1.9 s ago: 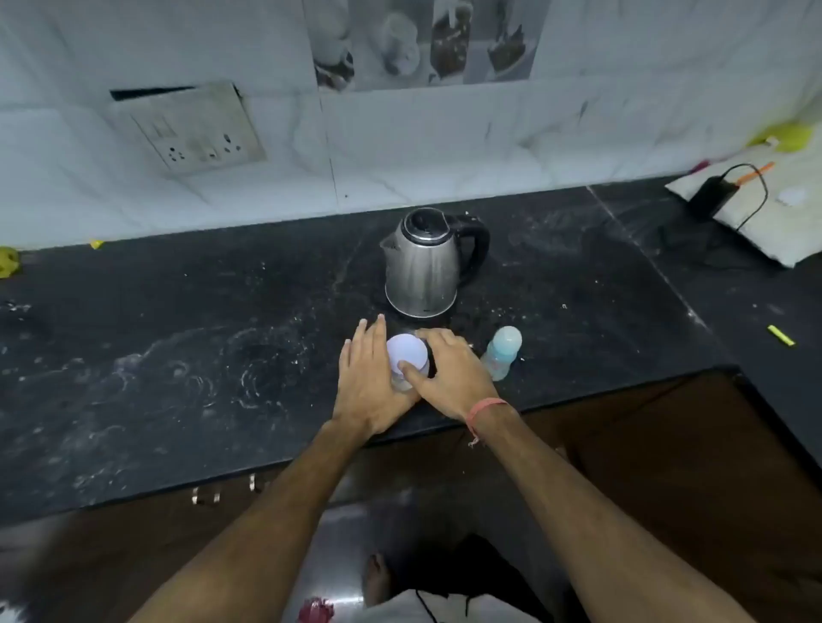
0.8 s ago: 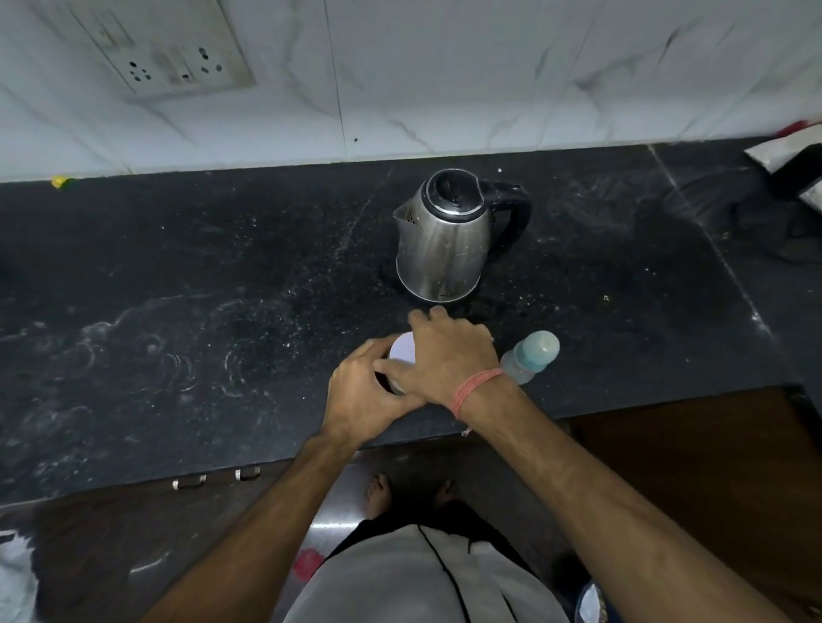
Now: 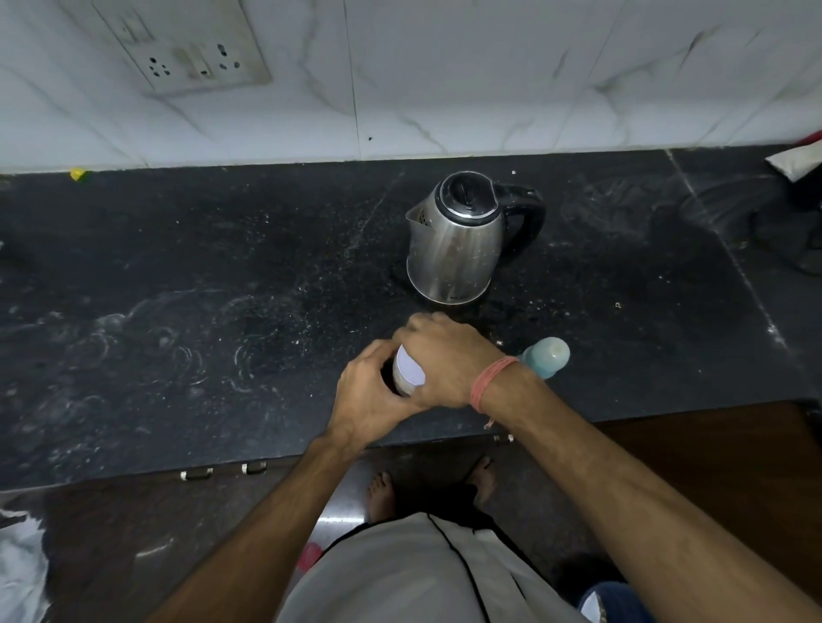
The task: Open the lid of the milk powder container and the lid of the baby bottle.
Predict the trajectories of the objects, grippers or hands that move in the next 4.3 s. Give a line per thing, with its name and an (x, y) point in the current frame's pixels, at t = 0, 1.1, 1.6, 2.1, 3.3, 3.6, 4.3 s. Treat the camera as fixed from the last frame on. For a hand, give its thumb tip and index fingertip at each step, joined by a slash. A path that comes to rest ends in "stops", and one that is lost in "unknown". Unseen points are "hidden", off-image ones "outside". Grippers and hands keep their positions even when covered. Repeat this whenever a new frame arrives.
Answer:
lavender round container lid: (410, 365) (475, 345) (478, 401) (479, 399) hidden hidden hidden
clear dome bottle cap: (550, 355) (550, 355) (550, 355) (550, 355) (579, 333) (604, 362) (579, 388)
left hand: (442, 396)/(413, 350) (447, 396)/(417, 341) (447, 397)/(419, 340) (461, 401)/(405, 318) (565, 375)/(544, 335) (561, 371)/(539, 331) (556, 375)/(538, 333)
right hand: (410, 392)/(403, 342) (441, 363)/(487, 324) (455, 421)/(476, 411) (477, 411)/(491, 395) (564, 349)/(573, 311) (586, 377)/(601, 345) (565, 401)/(577, 353)

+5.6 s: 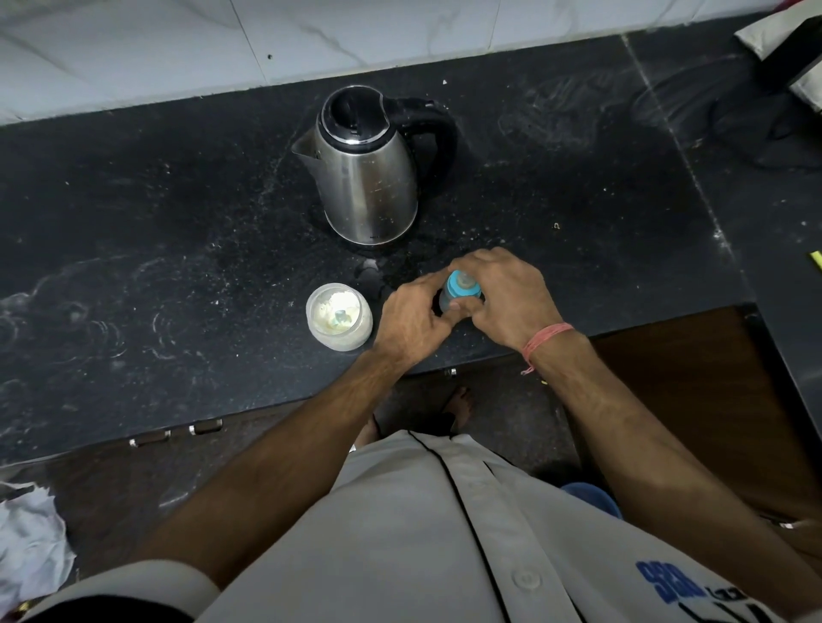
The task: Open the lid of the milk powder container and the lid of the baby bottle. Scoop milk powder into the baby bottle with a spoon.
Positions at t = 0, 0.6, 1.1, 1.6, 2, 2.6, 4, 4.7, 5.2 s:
clear baby bottle: (451, 297) (452, 297) (453, 298) (450, 298) (450, 297) (454, 284) (443, 274) stops
teal bottle ring with nipple: (464, 284) (466, 283) (466, 284) (465, 282) (464, 282) (484, 322) hidden (469, 330) (469, 330)
left hand: (466, 301)/(454, 266) (461, 306)/(461, 275) (472, 310)/(460, 272) (469, 312)/(465, 272) (468, 312)/(463, 274) (464, 306)/(458, 266) (359, 336)/(320, 287) stops
right hand: (453, 298)/(455, 261) (449, 303)/(469, 270) (466, 303)/(454, 265) (450, 295)/(473, 267) (453, 298)/(461, 262) (473, 341)/(477, 305) (358, 310)/(357, 303) (343, 305)/(344, 303) (367, 289)/(367, 287)

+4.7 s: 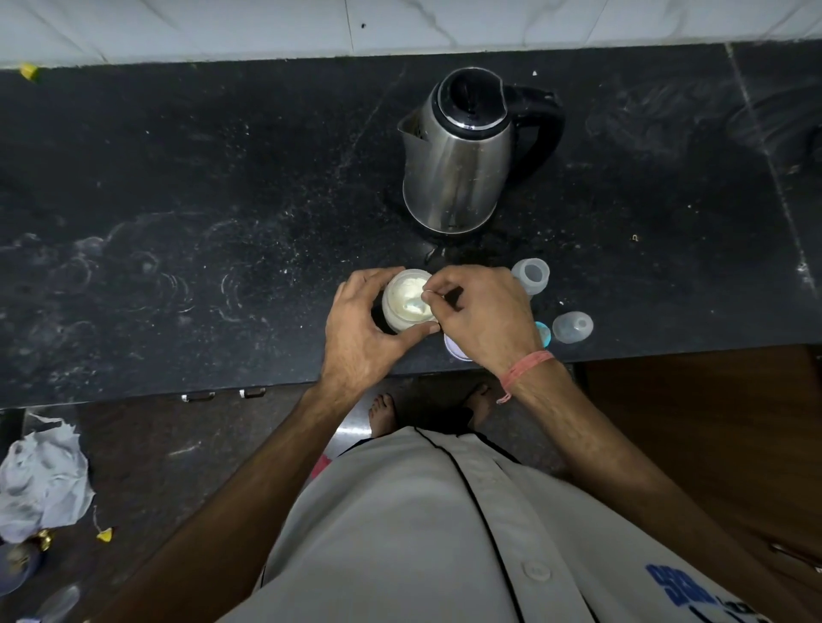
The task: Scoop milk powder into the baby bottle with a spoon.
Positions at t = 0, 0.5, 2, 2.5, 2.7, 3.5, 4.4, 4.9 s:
small pale green scoop: (417, 301) (427, 292) (552, 256) (556, 263) (557, 268) (547, 279) stops
left hand: (438, 323)/(405, 272) (437, 325)/(404, 272) (536, 309)/(507, 254) (541, 304)/(522, 259) (543, 301)/(526, 258) (543, 299)/(523, 265) stops
right hand: (428, 292)/(428, 290) (453, 279)/(454, 277) (599, 251)/(595, 246) (596, 252)/(597, 243) (590, 263)/(587, 253) (588, 295)/(579, 283) (590, 291)/(580, 279) (592, 282)/(581, 273)

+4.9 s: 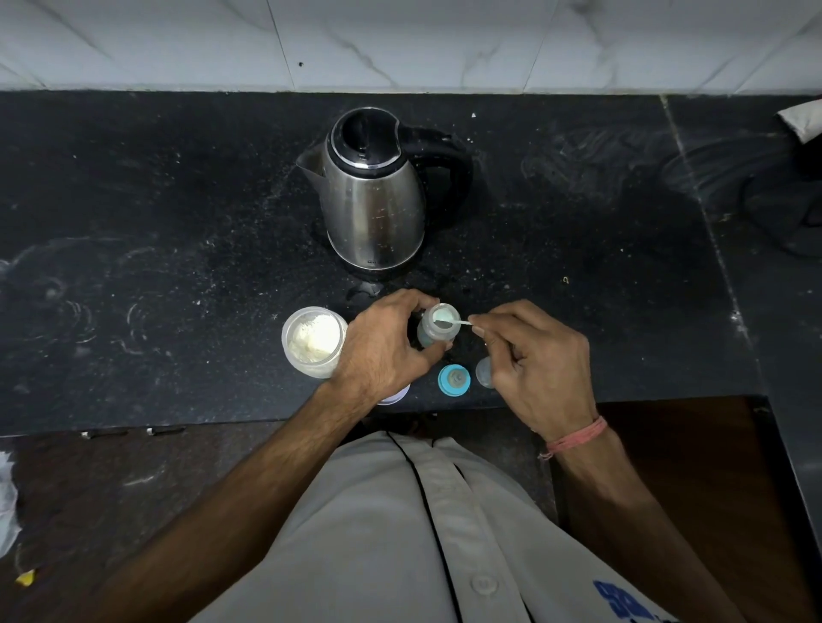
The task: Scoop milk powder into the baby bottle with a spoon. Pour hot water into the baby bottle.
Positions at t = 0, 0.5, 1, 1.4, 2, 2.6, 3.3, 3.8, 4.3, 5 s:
clear baby bottle: (438, 325) (439, 324) (439, 324) (439, 324) (439, 324) (422, 308) (424, 298) (422, 295) (420, 303) (420, 303)
small pale green scoop: (451, 320) (460, 296) (339, 312) (321, 336) stops
steel electric kettle: (372, 190) (372, 190) (372, 190) (372, 190) (372, 190) (377, 196) (517, 210) (531, 256) (528, 269) (519, 275)
left hand: (449, 341)/(433, 304) (457, 354)/(418, 273) (346, 359)/(285, 281) (341, 355)/(289, 286) (468, 352)/(434, 266) (430, 321)/(424, 284) (446, 309)/(424, 279) (445, 309)/(423, 281) (441, 317)/(421, 285) (442, 317)/(420, 282)
right hand: (494, 328)/(483, 318) (505, 302)/(504, 291) (375, 305)/(372, 293) (319, 332)/(314, 329) (477, 175)/(480, 169) (419, 109)/(435, 159) (581, 113)/(627, 141) (576, 147)/(639, 169) (553, 172)/(603, 185) (524, 182)/(577, 192)

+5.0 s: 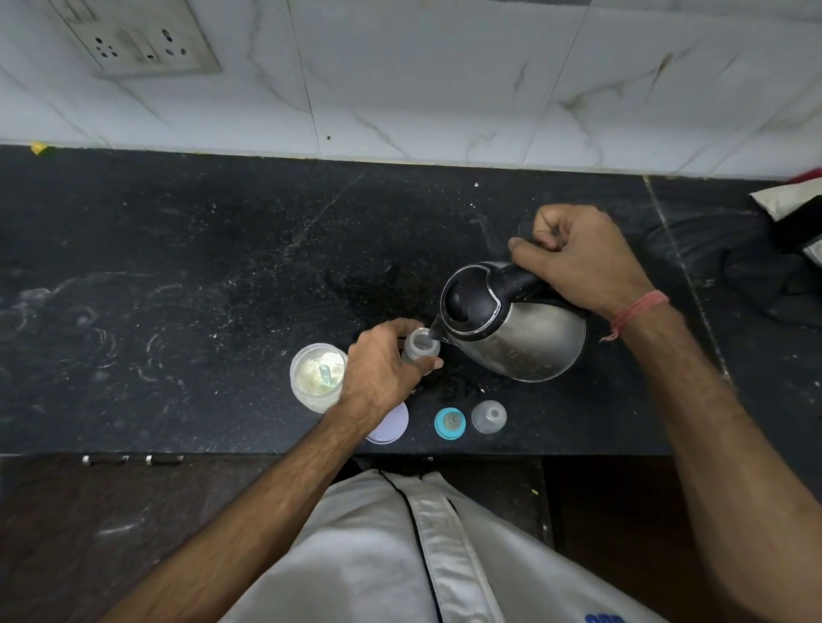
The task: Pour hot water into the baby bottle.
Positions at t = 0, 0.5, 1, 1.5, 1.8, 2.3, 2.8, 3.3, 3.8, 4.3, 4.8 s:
right hand: (513, 242)/(558, 252) (506, 240)/(551, 251) (498, 240)/(545, 248) (496, 240)/(542, 246) (497, 240)/(537, 249) stops

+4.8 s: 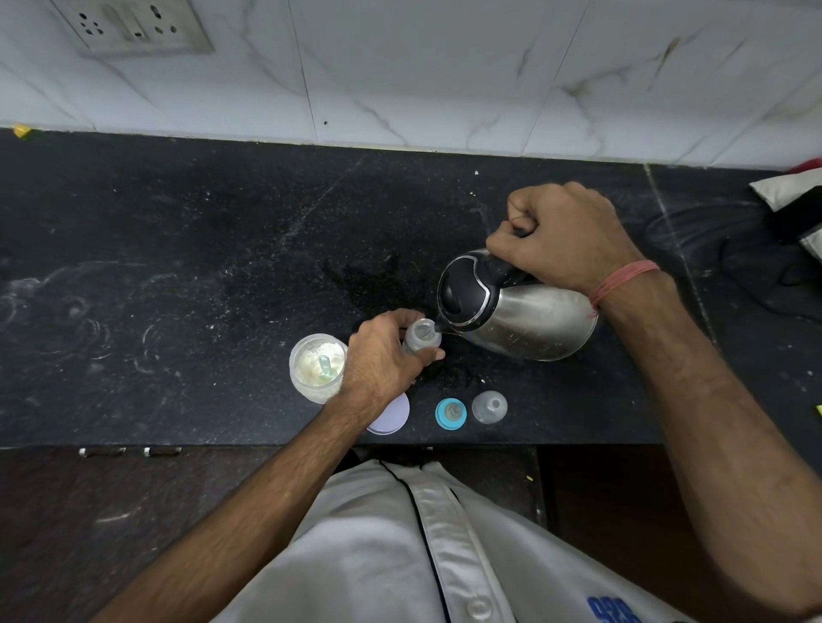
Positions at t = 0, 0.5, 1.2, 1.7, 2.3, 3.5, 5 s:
right hand: (506, 226)/(541, 234) (506, 226)/(540, 234) (504, 226)/(539, 234) (503, 227)/(532, 233) (502, 226)/(534, 233) (497, 224)/(517, 234) (552, 216)/(581, 224)

